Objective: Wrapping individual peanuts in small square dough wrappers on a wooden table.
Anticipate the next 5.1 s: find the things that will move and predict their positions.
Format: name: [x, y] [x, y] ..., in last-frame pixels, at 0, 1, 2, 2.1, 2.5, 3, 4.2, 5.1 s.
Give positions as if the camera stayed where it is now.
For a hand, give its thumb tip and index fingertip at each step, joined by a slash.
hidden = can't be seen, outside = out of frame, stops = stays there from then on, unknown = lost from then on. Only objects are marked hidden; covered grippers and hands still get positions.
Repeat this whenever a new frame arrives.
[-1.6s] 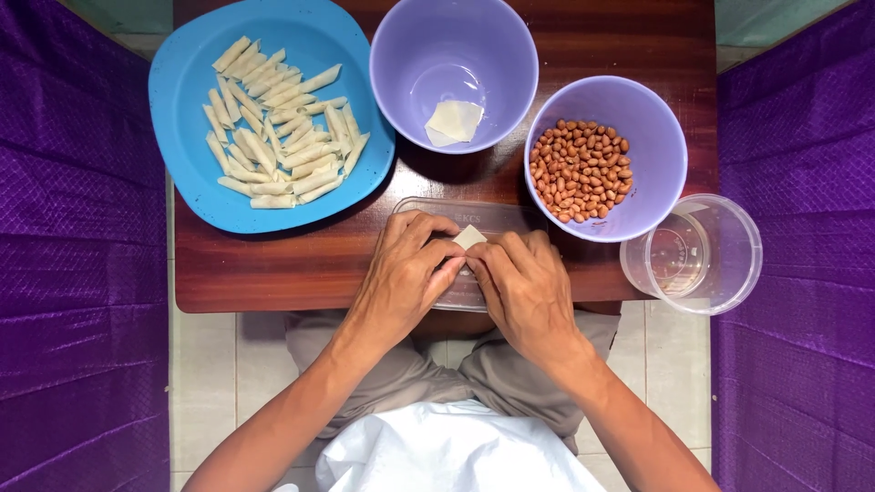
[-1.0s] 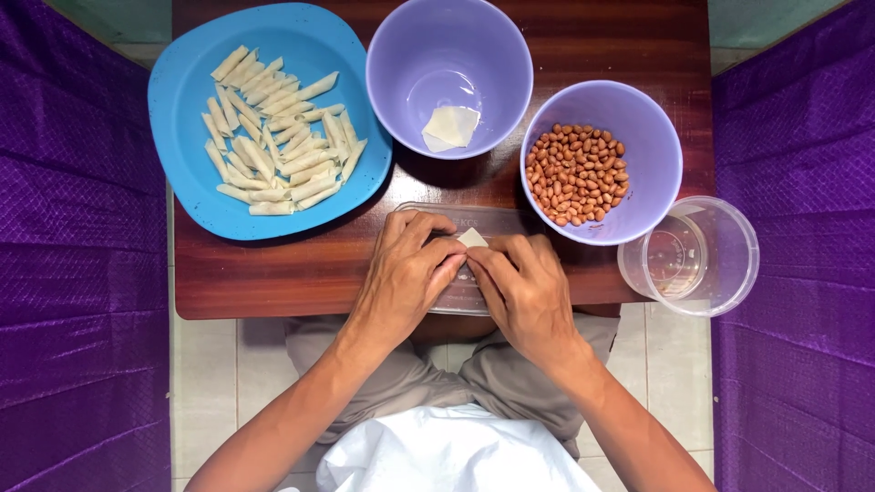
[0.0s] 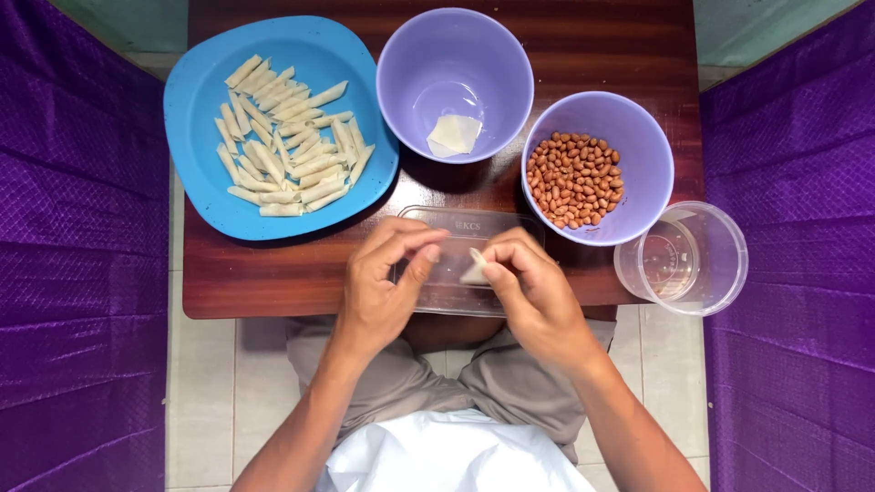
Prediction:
rolled dough wrapper: [476, 268] [472, 277] [483, 284] [486, 285] [529, 289] [618, 296] [620, 304] [618, 309]
left hand: [436, 248]/[449, 237] [472, 283]/[470, 283] [491, 300]/[494, 297] [497, 298]/[498, 295] [531, 305]/[528, 300] [618, 310]/[605, 307] [624, 319]/[621, 320] [621, 323]/[619, 322]
right hand: [486, 265]/[479, 276] [475, 287]/[472, 276] [492, 293]/[491, 284] [499, 292]/[496, 285] [566, 313]/[563, 299] [695, 281]/[658, 274] [705, 366]/[635, 314] [695, 372]/[634, 312]

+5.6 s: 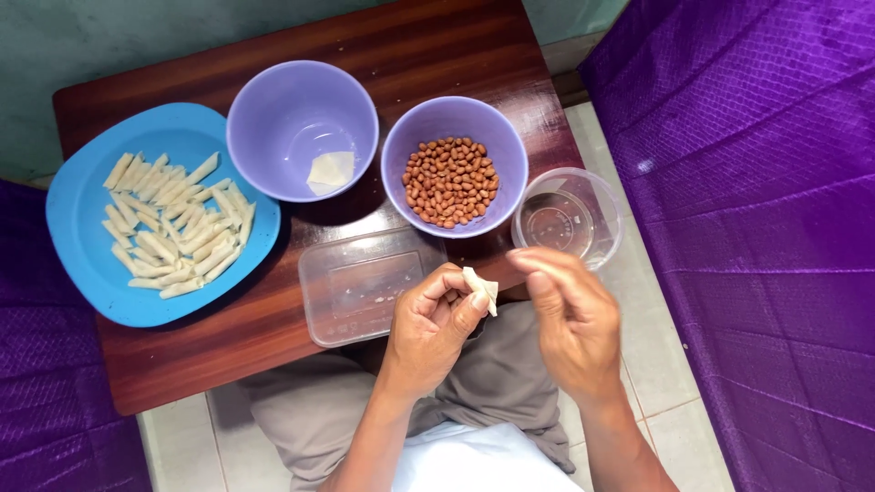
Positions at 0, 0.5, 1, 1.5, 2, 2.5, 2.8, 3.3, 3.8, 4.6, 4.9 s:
rolled dough wrapper: [481, 288] [472, 291] [457, 293] [451, 294] [439, 304] [282, 333] hidden hidden hidden hidden hidden
flat square dough wrapper: [332, 169] [332, 169] [332, 169] [332, 169] [332, 169] [332, 169] [332, 169] [332, 169] [351, 168] [334, 222] [355, 283]
left hand: [491, 298]/[492, 304] [484, 303]/[480, 298] [471, 309]/[460, 303] [466, 309]/[452, 303] [454, 320]/[439, 306] [307, 355]/[284, 312] [139, 333]/[111, 327] [169, 275]/[164, 261] [298, 167]/[303, 158] [245, 238]/[256, 230] [300, 293]/[305, 281]
right hand: [532, 274]/[511, 262] [485, 291]/[481, 289] [480, 325]/[468, 298] [482, 325]/[461, 298] [477, 324]/[453, 306] [291, 342]/[291, 330] [130, 292]/[110, 284] [250, 248]/[218, 229] [321, 252]/[292, 246] [322, 251]/[308, 232] [341, 275]/[341, 246]

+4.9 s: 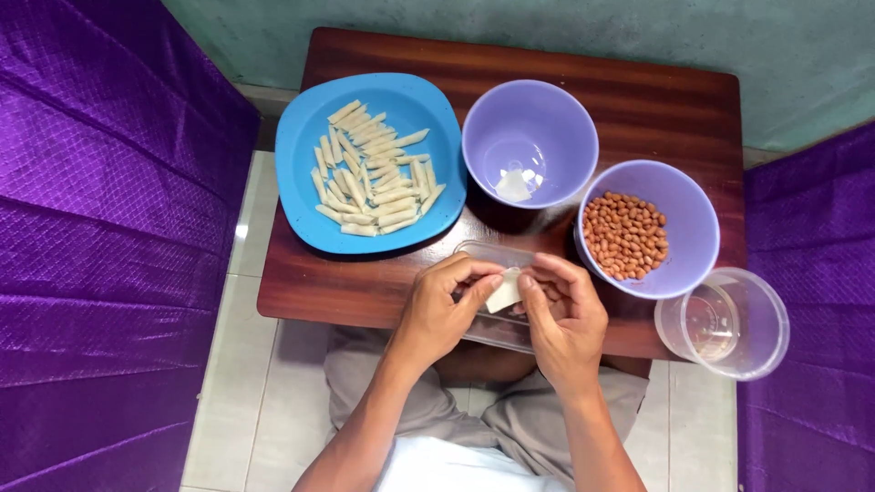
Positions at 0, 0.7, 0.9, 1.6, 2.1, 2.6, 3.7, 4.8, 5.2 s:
flat square dough wrapper: [505, 290] [505, 292] [502, 293] [507, 311] hidden hidden [475, 285] [512, 290] [514, 289]
left hand: [501, 281]/[507, 273] [513, 307]/[518, 278] [510, 301]/[521, 287] [511, 335]/[516, 330] [506, 371]/[505, 365] [506, 379]/[506, 375] [519, 284]/[517, 278] stops
right hand: [529, 281]/[539, 256] [530, 299]/[529, 280] [528, 305]/[523, 289] [525, 336]/[527, 332] [518, 386]/[531, 382] [520, 407]/[539, 400] [501, 284]/[494, 274] [533, 284]/[534, 271] [537, 276]/[542, 260]

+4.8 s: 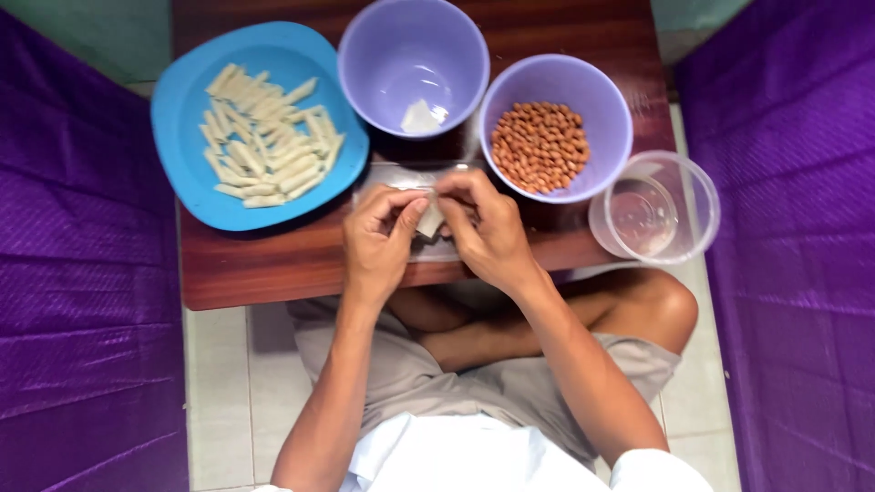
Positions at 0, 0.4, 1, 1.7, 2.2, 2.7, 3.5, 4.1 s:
flat square dough wrapper: [431, 217] [433, 212] [437, 196] [436, 198] [447, 186] [443, 195] [434, 199] [425, 198]
left hand: [429, 200]/[430, 196] [431, 200]/[433, 201] [444, 218]/[438, 200] [443, 194]/[432, 154] [434, 186]/[428, 162] [447, 190]/[449, 185] [439, 184]/[435, 191] [403, 186]/[407, 177]
right hand: [441, 202]/[436, 187] [449, 195]/[450, 177] [451, 184]/[460, 166] [457, 199]/[460, 167] [463, 195]/[487, 149] [462, 207]/[486, 150] [456, 196]/[470, 156] [436, 184]/[420, 147]

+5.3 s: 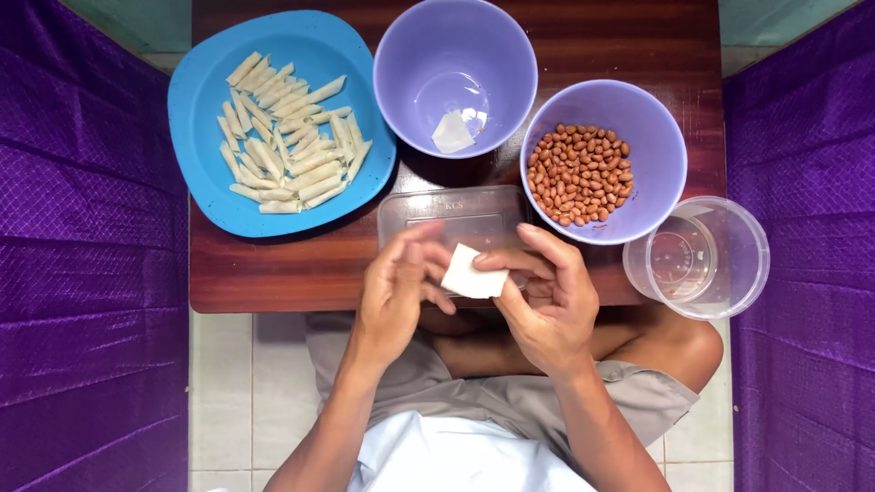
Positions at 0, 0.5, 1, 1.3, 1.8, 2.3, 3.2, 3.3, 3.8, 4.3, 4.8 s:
flat square dough wrapper: [473, 273] [463, 274] [467, 288] [463, 278] [453, 273] [469, 238] [454, 246] [458, 243] [470, 251] [482, 259] [482, 259]
left hand: [418, 244]/[442, 222] [455, 261]/[470, 250] [465, 264]/[471, 255] [461, 253]/[472, 244] [470, 258]/[469, 225] [409, 251]/[425, 231] [449, 245]/[439, 234] [452, 246]/[442, 239] [535, 240]/[540, 182] [565, 225]/[548, 199] [561, 216]/[554, 199]
right hand: [495, 277]/[524, 229] [478, 276]/[519, 223] [481, 271]/[507, 222] [477, 264]/[494, 213] [487, 259]/[498, 212] [484, 251]/[497, 210] [459, 283]/[458, 256] [464, 284]/[456, 261] [557, 202]/[564, 151] [623, 176]/[593, 152] [606, 155]/[586, 146]

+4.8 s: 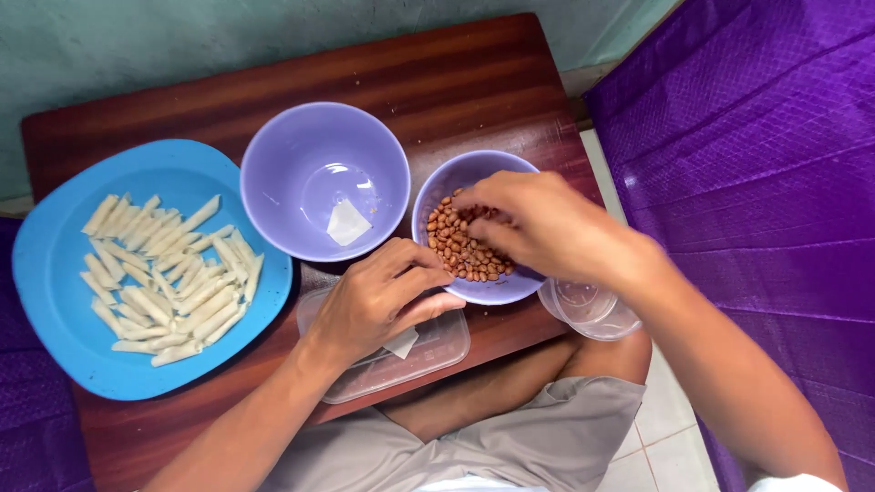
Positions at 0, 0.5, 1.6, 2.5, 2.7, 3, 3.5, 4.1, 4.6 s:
left hand: [456, 300]/[445, 284] [456, 294]/[451, 281] [452, 292]/[448, 281] [454, 295]/[450, 284] [455, 301]/[450, 286] [453, 326]/[441, 290] [394, 386]/[395, 367] [393, 377]/[394, 370] [394, 377]/[394, 366]
right hand: [483, 224]/[463, 216] [495, 249]/[505, 258] [497, 246]/[502, 260] [489, 242]/[499, 255] [483, 258]/[491, 260] [502, 268]/[500, 258] [424, 375]/[419, 373] [411, 373]/[405, 367] [403, 371]/[401, 369]

